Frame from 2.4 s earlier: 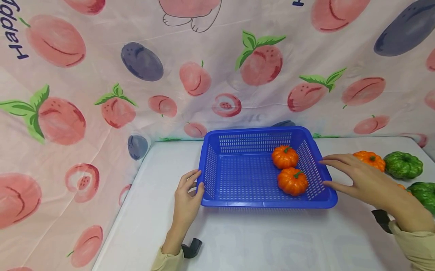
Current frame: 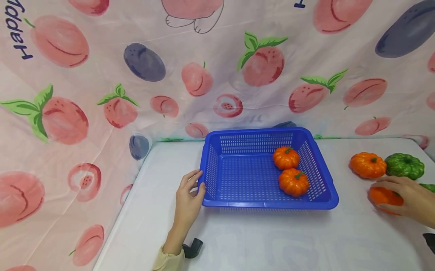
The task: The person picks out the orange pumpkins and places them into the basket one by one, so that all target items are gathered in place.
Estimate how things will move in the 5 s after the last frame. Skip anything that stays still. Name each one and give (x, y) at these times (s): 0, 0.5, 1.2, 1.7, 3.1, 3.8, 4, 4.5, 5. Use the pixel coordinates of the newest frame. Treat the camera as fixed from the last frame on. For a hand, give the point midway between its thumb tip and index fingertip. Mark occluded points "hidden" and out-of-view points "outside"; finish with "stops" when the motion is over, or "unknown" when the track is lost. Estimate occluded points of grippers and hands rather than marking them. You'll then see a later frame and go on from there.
orange pumpkin: (387, 199) (386, 198) (383, 192) (378, 186) (358, 169) (348, 165) (344, 164) (336, 161) (321, 157)
right hand: (379, 199) (378, 199) (371, 195) (366, 189) (351, 174) (341, 169) (338, 168) (329, 165) (315, 162)

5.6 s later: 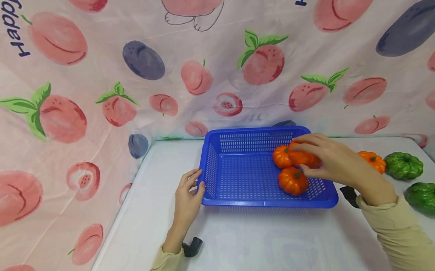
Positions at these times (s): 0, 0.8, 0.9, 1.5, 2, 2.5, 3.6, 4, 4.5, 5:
orange pumpkin: (304, 154) (282, 153) (280, 153) (272, 153) (267, 154) (262, 155) stops
right hand: (297, 159) (277, 157) (275, 157) (266, 156) (261, 158) (256, 159) (253, 160) (253, 159) (254, 158) (256, 156)

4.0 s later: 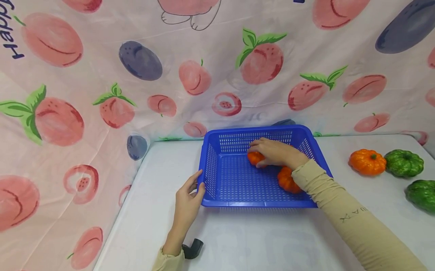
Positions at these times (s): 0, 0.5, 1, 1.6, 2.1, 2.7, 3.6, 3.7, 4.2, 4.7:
right hand: (253, 159) (253, 158) (256, 156) (265, 152) (275, 151) (289, 152) (305, 153) (307, 153) (313, 153) (323, 152)

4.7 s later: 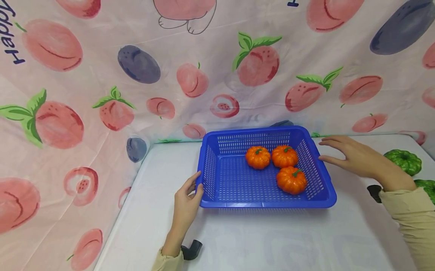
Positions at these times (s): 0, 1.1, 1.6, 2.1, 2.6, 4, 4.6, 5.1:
orange pumpkin: (365, 162) (365, 162) (365, 162) (365, 162) (361, 163) (353, 160) (343, 155) (336, 153)
right hand: (320, 153) (336, 159) (343, 160) (350, 161) (354, 163) (349, 160) (336, 156) (329, 155)

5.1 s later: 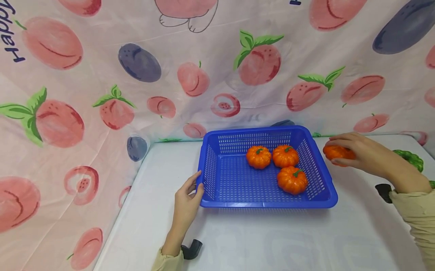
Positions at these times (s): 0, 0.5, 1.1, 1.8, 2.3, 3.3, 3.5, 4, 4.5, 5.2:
orange pumpkin: (339, 153) (336, 150) (332, 148) (322, 149) (312, 151) (290, 157) (287, 159) (279, 162) (272, 166) (266, 171)
right hand: (330, 155) (327, 155) (323, 153) (314, 155) (302, 156) (282, 162) (279, 164) (273, 167) (265, 171) (257, 175)

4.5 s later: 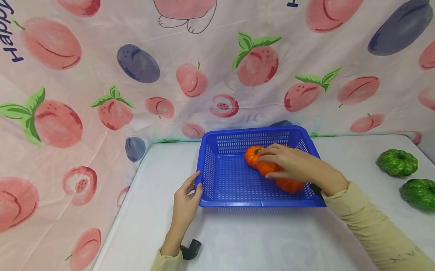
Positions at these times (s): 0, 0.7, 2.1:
orange pumpkin: (270, 166) (264, 170) (262, 178)
right hand: (263, 171) (256, 175) (253, 177)

